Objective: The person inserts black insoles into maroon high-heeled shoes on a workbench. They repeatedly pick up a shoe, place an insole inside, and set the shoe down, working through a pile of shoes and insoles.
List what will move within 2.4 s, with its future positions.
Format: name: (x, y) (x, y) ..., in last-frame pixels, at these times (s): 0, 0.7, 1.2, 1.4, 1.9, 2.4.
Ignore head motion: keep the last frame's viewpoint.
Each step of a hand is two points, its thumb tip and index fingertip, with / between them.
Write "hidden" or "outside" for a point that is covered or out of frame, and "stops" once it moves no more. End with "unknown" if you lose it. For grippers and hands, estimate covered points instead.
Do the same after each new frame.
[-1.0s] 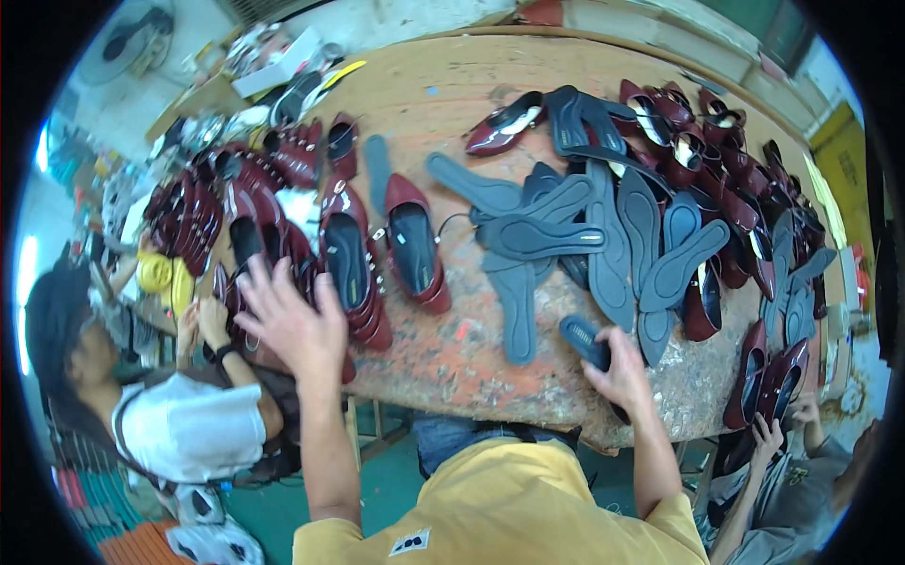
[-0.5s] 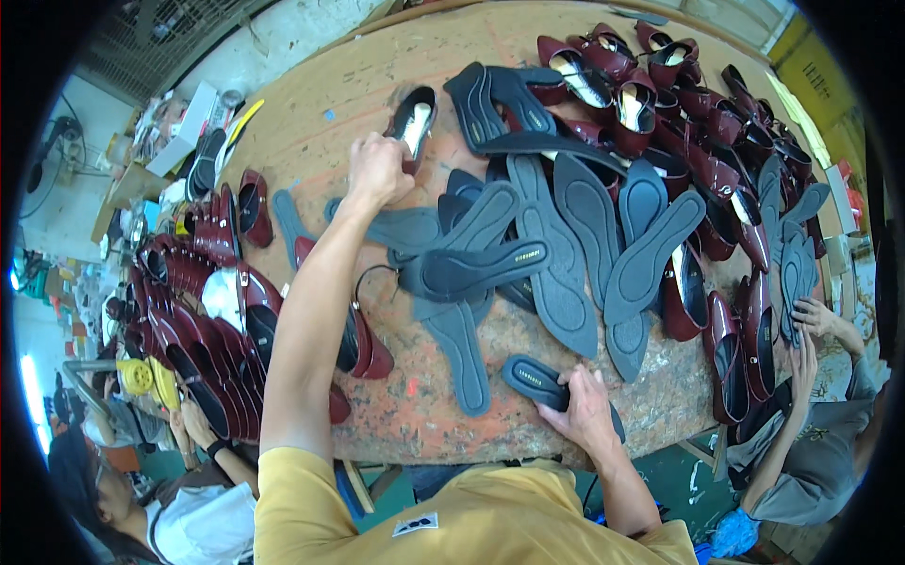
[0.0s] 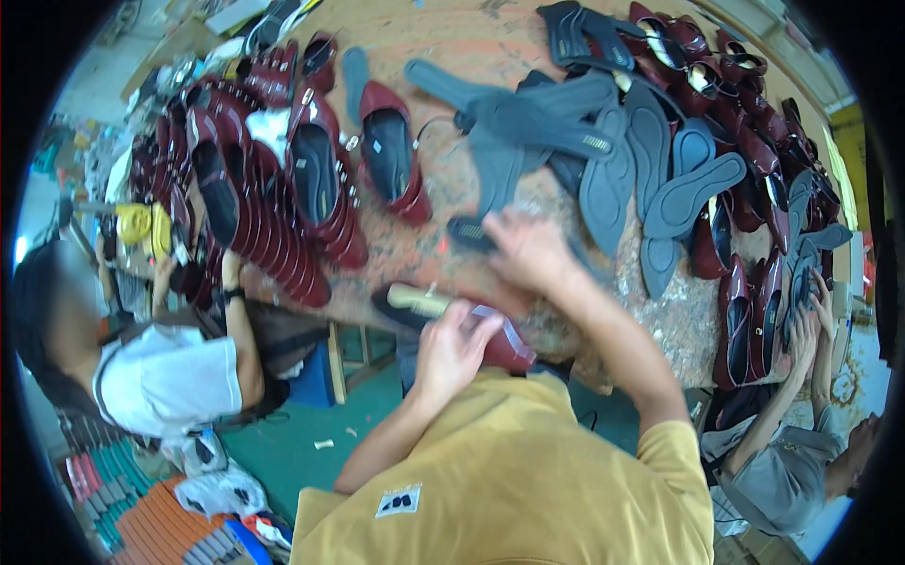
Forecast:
maroon high-heeled shoe: (452, 322) (493, 302) (509, 301) (512, 300) (503, 301) (517, 295)
black insole: (523, 246) (550, 292) (509, 299) stops
left hand: (499, 316)/(478, 320) (491, 346)/(508, 336) (444, 327)/(435, 288) (451, 333)/(446, 300) (484, 331)/(503, 295) (473, 329)/(507, 301)
right hand: (497, 256)/(499, 226) (550, 311)/(547, 285) (483, 311)/(472, 300) (479, 313)/(466, 298) (526, 303)/(518, 265) (530, 303)/(534, 294)

